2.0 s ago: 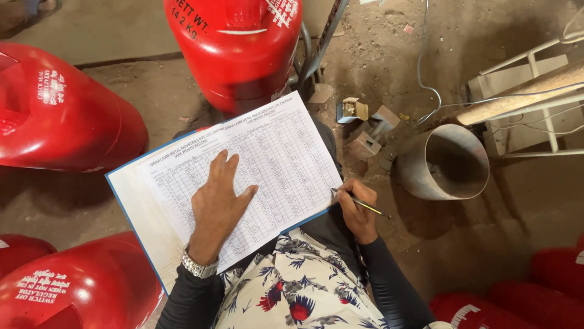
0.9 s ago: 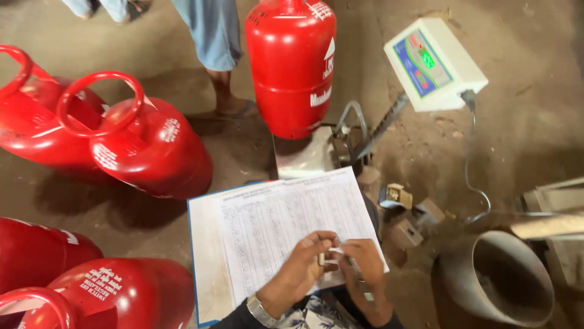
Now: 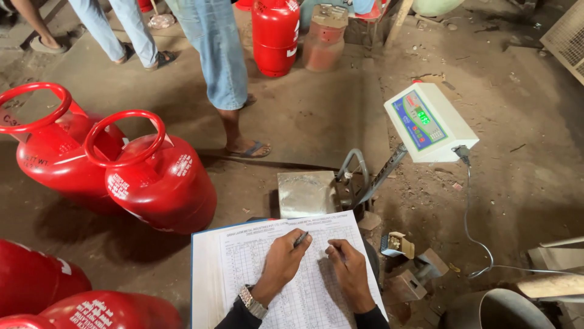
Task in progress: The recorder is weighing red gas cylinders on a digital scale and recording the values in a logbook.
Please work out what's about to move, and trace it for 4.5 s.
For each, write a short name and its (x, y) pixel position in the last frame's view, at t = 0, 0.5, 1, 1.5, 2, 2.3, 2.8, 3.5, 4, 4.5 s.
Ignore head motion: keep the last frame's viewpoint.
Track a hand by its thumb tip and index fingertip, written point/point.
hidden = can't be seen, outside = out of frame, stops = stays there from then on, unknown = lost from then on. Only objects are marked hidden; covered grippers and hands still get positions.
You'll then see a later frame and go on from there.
pen: (300, 239) (301, 241) (299, 244) (298, 240) (234, 197) (260, 136) (297, 124) (333, 125) (303, 183) (277, 235)
red gas cylinder: (162, 183) (162, 183) (162, 183) (162, 183) (162, 183) (298, 162) (311, 163) (312, 163) (306, 158) (306, 158)
left hand: (310, 236)/(305, 247) (312, 238)/(308, 244) (308, 240)/(300, 246) (307, 237)/(301, 246) (246, 180)/(240, 166) (271, 131)/(268, 110) (304, 128)/(300, 115) (339, 129)/(326, 124) (292, 103)/(298, 100) (288, 234)/(293, 243)

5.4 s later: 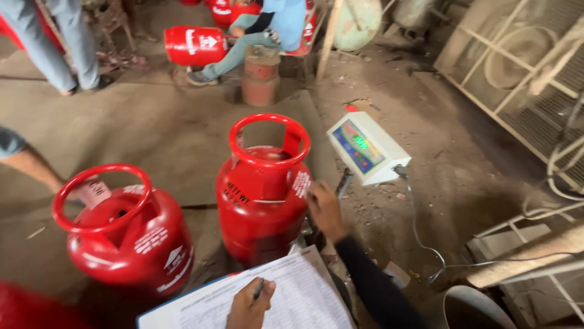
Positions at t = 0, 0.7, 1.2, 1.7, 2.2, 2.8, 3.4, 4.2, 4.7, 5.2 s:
pen: (258, 290) (256, 297) outside (356, 308) (363, 307) (370, 308) (379, 323) (275, 290) stops
small white chalk piece: hidden hidden outside (260, 299) (261, 298) (261, 303) (262, 307) hidden hidden hidden
left hand: (271, 284)/(270, 296) (267, 293)/(281, 297) outside (276, 290)/(275, 291) (278, 291)/(275, 291) (280, 293)/(275, 291) (285, 300)/(286, 297) (284, 281)/(285, 285) (288, 285)/(283, 298) (287, 285)/(282, 294)
right hand: (305, 195)/(307, 194) (330, 274)/(330, 271) outside (340, 303)/(338, 301) (348, 298)/(350, 301) (352, 298)/(352, 302) (361, 305)/(359, 308) (319, 291)/(318, 287) (314, 292)/(314, 288) (317, 290)/(316, 284)

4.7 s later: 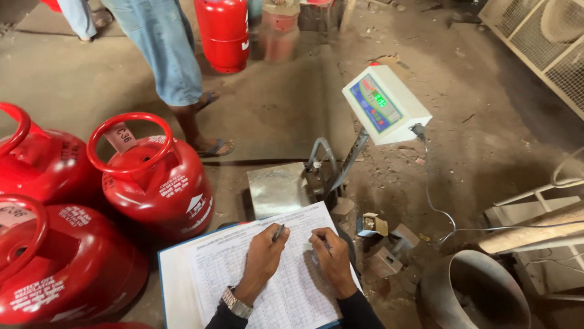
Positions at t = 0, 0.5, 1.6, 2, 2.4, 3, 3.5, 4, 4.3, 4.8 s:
pen: (278, 232) (277, 235) (227, 212) (176, 132) (258, 109) (283, 115) (274, 165) (265, 216) (259, 247) (256, 237)
red gas cylinder: (159, 187) (159, 187) (159, 187) (159, 187) (275, 153) (289, 156) (277, 157) stops
left hand: (288, 229)/(283, 241) (287, 229)/(283, 237) (240, 200)/(245, 201) (184, 117)/(171, 102) (265, 110)/(255, 104) (293, 117)/(284, 111) (271, 119)/(266, 103) (247, 227)/(260, 234) (270, 248)/(277, 250) (267, 233)/(268, 242)
right hand: (313, 237)/(314, 235) (316, 236)/(316, 231) (315, 235)/(313, 232) (314, 238)/(313, 235) (315, 241)/(315, 239) (312, 240)/(310, 238) (311, 243)/(306, 235) (311, 246)/(307, 236) (307, 241)/(304, 233) (318, 205)/(318, 200)

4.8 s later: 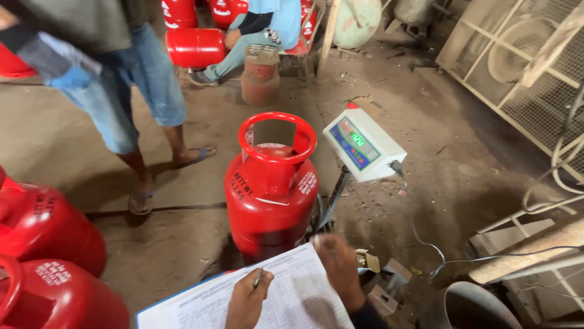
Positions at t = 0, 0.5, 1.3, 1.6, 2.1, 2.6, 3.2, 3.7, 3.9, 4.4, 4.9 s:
pen: (257, 280) (258, 281) outside (348, 299) (329, 282) (329, 282) (330, 281) (278, 299) (270, 301) (265, 283) (259, 286)
small white chalk piece: hidden hidden hidden hidden (261, 287) (257, 286) (258, 286) (274, 282) (281, 280) (293, 274) (292, 277)
left hand: (268, 274)/(269, 284) (270, 273)/(266, 290) (273, 318)/(299, 321) (273, 283)/(276, 285) (278, 280)/(272, 278) (272, 276)/(271, 276) (273, 278)/(271, 277) (279, 284)/(289, 281) (272, 280)/(283, 273) (272, 280)/(270, 282) (268, 278)/(268, 282)
right hand: (317, 242)/(318, 238) (297, 186)/(298, 184) outside (337, 292)/(338, 295) (313, 275)/(314, 279) (318, 275)/(319, 280) (318, 274)/(319, 279) (286, 305)/(284, 288) (284, 306)/(282, 293) (295, 271)/(294, 267) (295, 272)/(295, 269)

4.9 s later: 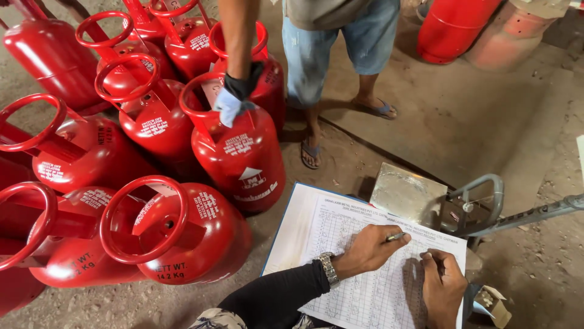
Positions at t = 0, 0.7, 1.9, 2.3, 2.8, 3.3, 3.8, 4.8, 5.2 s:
pen: (394, 238) (358, 192) (500, 138) (498, 134) (380, 225) (359, 233) (377, 239) (421, 303) (405, 297)
small white chalk piece: (421, 257) hidden hidden hidden hidden (470, 248) (491, 181) hidden hidden
red gas cylinder: (237, 154) (237, 154) (462, 178) (470, 183) (464, 174) (464, 174) (464, 174) (464, 174) hidden
left hand: (409, 239)/(402, 242) (374, 182)/(375, 179) (512, 148)/(503, 136) (512, 146)/(503, 132) (396, 228)/(396, 239) (374, 236)/(371, 239) (393, 242)/(388, 244) (387, 254)/(395, 265) (380, 263)/(392, 238)
right hand: (428, 256)/(428, 253) (426, 262)/(429, 259) (430, 268)/(430, 267) (432, 264)/(432, 258) (431, 266)/(431, 256) (467, 252)/(475, 243) (491, 183)/(494, 184) (412, 299)/(418, 298) (399, 284)/(398, 275)

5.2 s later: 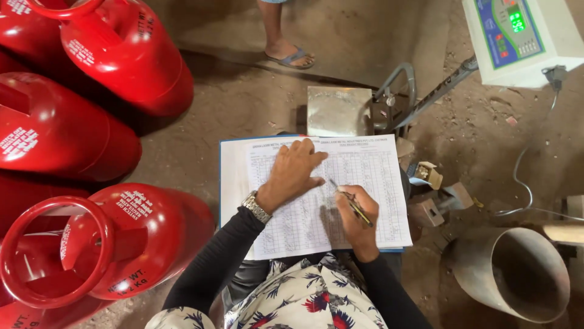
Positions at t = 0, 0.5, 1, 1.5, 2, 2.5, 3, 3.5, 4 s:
red gas cylinder: (137, 239) (137, 239) (137, 239) (137, 239) (138, 235) (155, 199) (171, 130) (158, 119) (158, 119)
left hand: (323, 184)/(326, 158) (322, 184)/(325, 152) (322, 184)/(324, 152) (311, 178)/(307, 152) (118, 203)/(87, 217) (180, 193)/(172, 190) (177, 150)/(155, 137) (88, 127)/(61, 126) outside
right hand: (344, 195)/(341, 188) (335, 199)/(335, 202) stops

